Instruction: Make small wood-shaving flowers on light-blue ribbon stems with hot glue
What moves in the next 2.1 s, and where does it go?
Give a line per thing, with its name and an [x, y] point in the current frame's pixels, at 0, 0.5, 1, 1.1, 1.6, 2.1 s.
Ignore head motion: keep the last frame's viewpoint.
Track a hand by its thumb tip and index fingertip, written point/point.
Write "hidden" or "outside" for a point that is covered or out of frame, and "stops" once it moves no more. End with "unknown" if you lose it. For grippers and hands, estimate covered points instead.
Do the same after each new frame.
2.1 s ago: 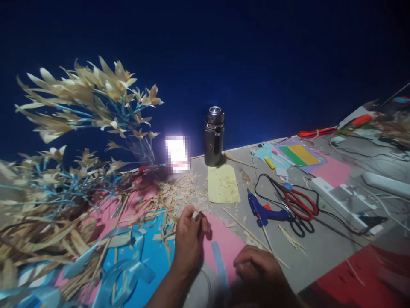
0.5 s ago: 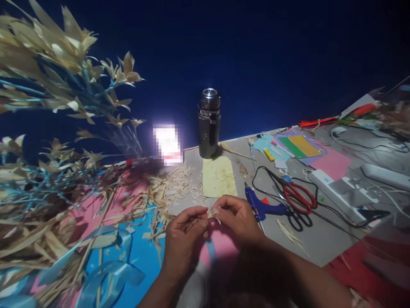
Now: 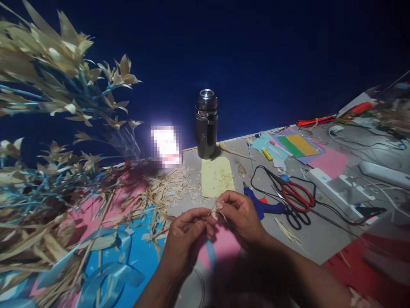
small wood-shaving flower: [217, 211] [211, 217] [199, 219] [198, 219] [195, 215] [198, 216]
left hand: [206, 221]/[207, 213] [209, 219]/[208, 223] [207, 222]/[203, 222] [208, 221]/[203, 221] [206, 216]/[201, 217] [204, 220]/[199, 216]
right hand: [215, 206]/[218, 213] [209, 212]/[212, 218] [211, 212]/[212, 216] [210, 212]/[210, 218] [209, 213]/[209, 219] [205, 214]/[208, 221]

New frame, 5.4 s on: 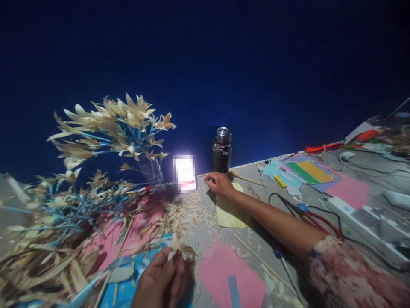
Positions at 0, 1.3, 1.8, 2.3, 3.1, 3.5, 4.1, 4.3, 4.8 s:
small wood-shaving flower: hidden [179, 240] [183, 241] [208, 245] [215, 258] [215, 253] [218, 242] [230, 214] [236, 214]
blue hot glue gun: [281, 239] [281, 239] [281, 239] [281, 239] [281, 239] [281, 239] [276, 236] [274, 233] [277, 237]
right hand: [207, 182]/[205, 183] [200, 186]/[201, 180] [205, 221]/[211, 222] [216, 252]/[216, 250] [220, 259]/[222, 261] [225, 254]/[222, 257] [305, 253]/[284, 230] [301, 249]/[283, 230] [271, 241]/[270, 239]

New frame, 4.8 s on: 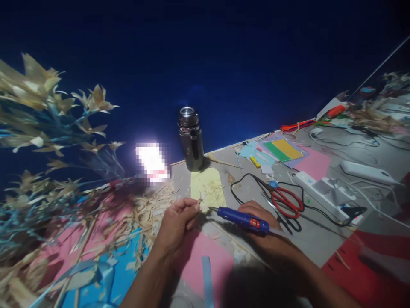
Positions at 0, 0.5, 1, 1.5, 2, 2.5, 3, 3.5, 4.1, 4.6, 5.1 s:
small wood-shaving flower: [202, 204] [201, 205] [201, 206] [201, 206] [200, 206] [199, 205] [223, 224] [228, 229] [219, 219] [212, 225] [207, 221]
blue hot glue gun: [242, 220] [239, 225] [240, 225] [243, 226] [240, 228] [244, 223] [244, 226] [246, 233] stops
left hand: [201, 205]/[197, 207] [202, 206]/[197, 210] [201, 206]/[196, 209] [202, 206]/[197, 208] [201, 207]/[196, 209] [201, 208]/[195, 207] [222, 227]/[218, 224] [230, 237]/[222, 231] [218, 223]/[215, 223] [218, 230]/[209, 225] [217, 225]/[208, 220]
right hand: [235, 225]/[236, 223] [233, 233]/[240, 234] [234, 233]/[242, 236] [235, 233]/[243, 237] [233, 235]/[243, 240] [257, 224]/[249, 222] [230, 226]/[227, 224] [227, 237]/[227, 234] [250, 218]/[252, 217] [253, 213]/[248, 216] [246, 217]/[244, 220]

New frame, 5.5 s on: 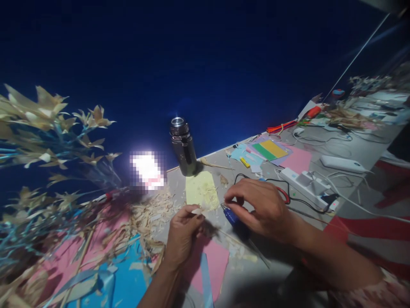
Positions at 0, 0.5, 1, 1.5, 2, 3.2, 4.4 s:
small wood-shaving flower: [199, 211] [202, 209] [199, 211] [200, 212] [198, 210] [210, 213] [214, 217]
left hand: [206, 215]/[199, 213] [205, 213]/[198, 216] [203, 214]/[197, 213] [198, 214]/[201, 217] [203, 214]/[197, 215] [204, 217]/[207, 221] [215, 219]/[207, 217]
right hand: [230, 201]/[226, 206] [224, 202]/[221, 205] [226, 193]/[222, 194] [227, 199]/[225, 198] [232, 198]/[230, 198] [223, 205]/[222, 206] [222, 208]/[217, 206]

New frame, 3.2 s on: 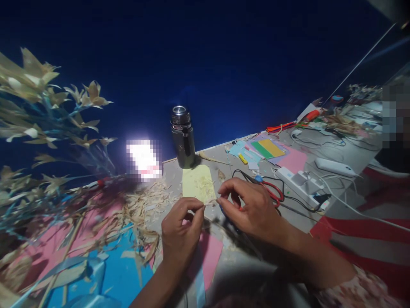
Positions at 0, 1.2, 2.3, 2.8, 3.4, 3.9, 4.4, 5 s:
small wood-shaving flower: [208, 204] [212, 208] [206, 212] [211, 213] [215, 220] [216, 219] [218, 217] [216, 215]
left hand: [202, 208]/[206, 212] [213, 210]/[205, 208] [212, 213]/[208, 212] [216, 221]/[211, 220] [215, 216]/[211, 216] [217, 216]/[214, 219] [218, 217]/[214, 224] [215, 216]/[210, 215]
right hand: [223, 197]/[222, 198] [221, 200]/[216, 198] [218, 212]/[213, 211] [221, 217]/[217, 213] [223, 214]/[219, 217] [225, 214]/[220, 218] [225, 214]/[221, 219] [229, 215]/[225, 209]

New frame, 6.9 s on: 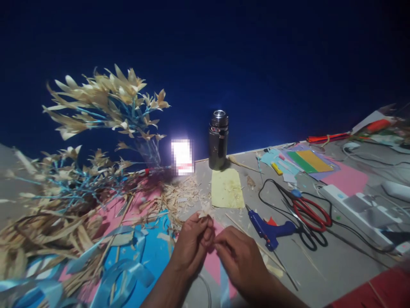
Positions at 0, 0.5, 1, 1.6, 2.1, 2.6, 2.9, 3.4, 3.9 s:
small wood-shaving flower: [205, 216] [208, 218] [206, 217] [205, 214] [209, 215] [225, 225] [228, 223] [224, 229] [219, 228]
left hand: [210, 217]/[208, 224] [209, 215]/[206, 218] [205, 214]/[203, 222] [207, 215]/[202, 216] [211, 217]/[205, 220] [224, 225]/[219, 227] [223, 226]/[221, 216] [223, 230]/[225, 234] [220, 226]/[220, 237]
right hand: [219, 244]/[215, 251] [220, 243]/[217, 250] [218, 240]/[216, 248] [218, 239]/[215, 247] [229, 246]/[229, 259] [227, 224]/[231, 230] [230, 222]/[235, 228] [226, 227]/[233, 233] [228, 221]/[233, 229]

